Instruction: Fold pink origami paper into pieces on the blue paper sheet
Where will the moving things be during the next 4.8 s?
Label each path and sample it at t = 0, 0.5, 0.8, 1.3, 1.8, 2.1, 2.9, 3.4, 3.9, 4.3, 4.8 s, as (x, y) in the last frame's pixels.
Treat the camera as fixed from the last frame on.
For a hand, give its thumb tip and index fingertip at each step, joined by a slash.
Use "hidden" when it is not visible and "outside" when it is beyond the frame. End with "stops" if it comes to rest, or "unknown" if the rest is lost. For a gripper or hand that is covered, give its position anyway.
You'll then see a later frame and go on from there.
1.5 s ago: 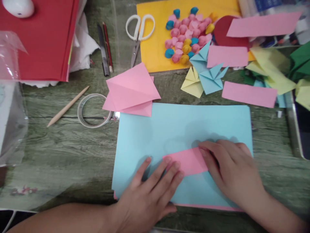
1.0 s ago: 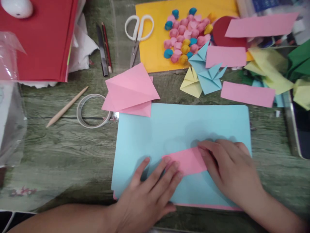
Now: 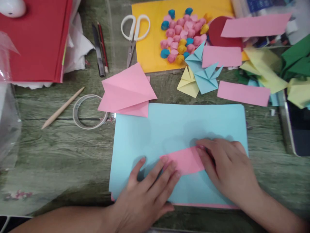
left hand: (173, 205)/(179, 175) (172, 205)/(178, 175) (172, 204)/(179, 174) (173, 206)/(179, 175) (177, 212)/(180, 175) (179, 216)/(184, 176) (181, 219)/(187, 178) (181, 219)/(184, 178) (165, 223)/(163, 186) (172, 225)/(176, 183) (182, 226)/(177, 182)
right hand: (200, 151)/(198, 145) (201, 151)/(198, 143) (201, 151)/(197, 143) (201, 151)/(197, 143) (201, 151)/(197, 143) (201, 150)/(197, 142) (192, 169)/(197, 148) (211, 164)/(209, 144) (212, 165)/(207, 142) (204, 169)/(205, 147) (202, 168)/(200, 145)

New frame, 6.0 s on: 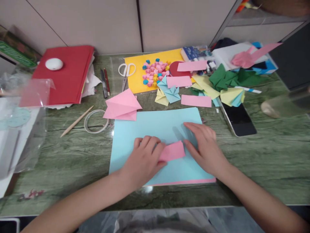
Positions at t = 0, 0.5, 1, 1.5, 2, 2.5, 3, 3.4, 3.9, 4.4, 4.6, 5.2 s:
pink origami paper folded in half: (168, 153) (165, 164) (170, 160) (173, 138) (162, 152) (165, 153) (163, 157) (166, 171) (170, 176) (171, 171) (171, 171) (166, 151)
left hand: (165, 161)/(163, 150) (155, 157)/(159, 160) (166, 165)/(166, 162) (155, 147)/(150, 136) (157, 145)/(164, 146) (158, 158)/(166, 145) (156, 160)/(166, 141) (170, 184)/(171, 155) (172, 192)/(173, 161) (175, 192)/(173, 161) (170, 181)/(172, 159) (155, 156)/(161, 143)
right hand: (187, 141)/(185, 126) (184, 153)/(179, 140) (174, 163)/(177, 163) (189, 144)/(193, 146) (182, 157)/(178, 163) (182, 159)/(180, 167) (181, 163)/(179, 169) (183, 192)/(172, 157) (191, 176)/(181, 165) (185, 168)/(172, 163) (186, 165)/(171, 161) (181, 150)/(177, 139)

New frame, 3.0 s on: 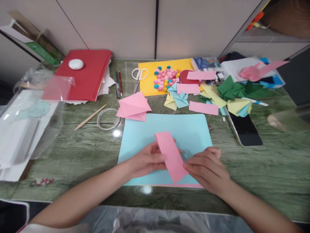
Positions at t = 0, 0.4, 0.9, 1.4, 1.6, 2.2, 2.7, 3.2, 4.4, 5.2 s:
pink origami paper folded in half: (171, 157) (174, 170) (177, 176) (179, 171) (179, 170) (173, 152) (173, 150) (176, 148) (172, 148) (172, 151)
left hand: (167, 158)/(175, 142) (178, 182)/(179, 156) (180, 190)/(180, 162) (182, 190)/(180, 162) (178, 180)/(179, 160) (164, 155)/(169, 144) (162, 155)/(167, 144) (158, 167)/(166, 164) (164, 168)/(174, 157) (164, 172)/(173, 160)
right hand: (189, 164)/(186, 169) (191, 191)/(181, 157) (200, 176)/(189, 166) (194, 168)/(180, 163) (194, 166)/(179, 161) (188, 153)/(185, 142) (187, 156)/(181, 150) (186, 152)/(184, 150) (185, 148)/(189, 148) (185, 147)/(188, 150)

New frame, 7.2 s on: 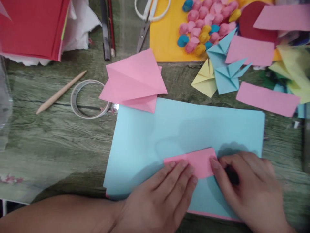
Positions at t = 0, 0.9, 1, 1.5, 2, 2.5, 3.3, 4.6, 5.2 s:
left hand: (180, 201)/(195, 182) (181, 198)/(195, 179) (181, 198)/(195, 179) (181, 197)/(195, 179) (181, 196)/(196, 178) (181, 198)/(196, 179) (182, 196)/(195, 178) (182, 195)/(194, 176) (180, 194)/(193, 176)

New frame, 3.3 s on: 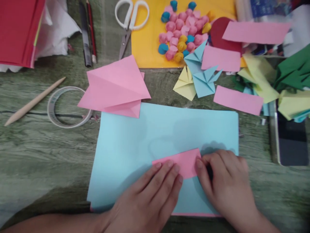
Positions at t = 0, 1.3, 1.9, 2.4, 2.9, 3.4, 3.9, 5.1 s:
right hand: (198, 161)/(203, 169) (198, 162)/(205, 172) (197, 162)/(206, 172) (198, 160)/(206, 172) (199, 159)/(207, 172) (199, 159)/(208, 173) (201, 168)/(208, 172) (201, 164)/(207, 173)

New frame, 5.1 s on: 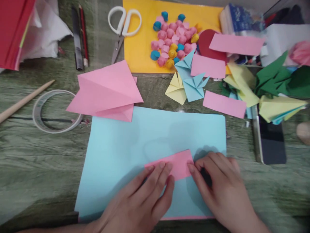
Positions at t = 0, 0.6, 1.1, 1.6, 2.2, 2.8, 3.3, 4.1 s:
pink origami paper folded in half: (170, 168) (170, 167) (172, 169) (172, 170) (172, 169) (170, 178) (169, 177) (168, 174)
left hand: (160, 200)/(172, 180) (168, 207)/(173, 181) (172, 225)/(174, 183) (171, 231)/(175, 190) outside/(167, 193) outside/(153, 205) outside/(140, 215) outside/(152, 202)
right hand: (192, 166)/(198, 175) (194, 166)/(199, 176) (188, 176)/(196, 172) (180, 178)/(188, 167) (194, 172)/(199, 161) (206, 171)/(207, 164) (185, 176)/(187, 164) (190, 177)/(186, 167)

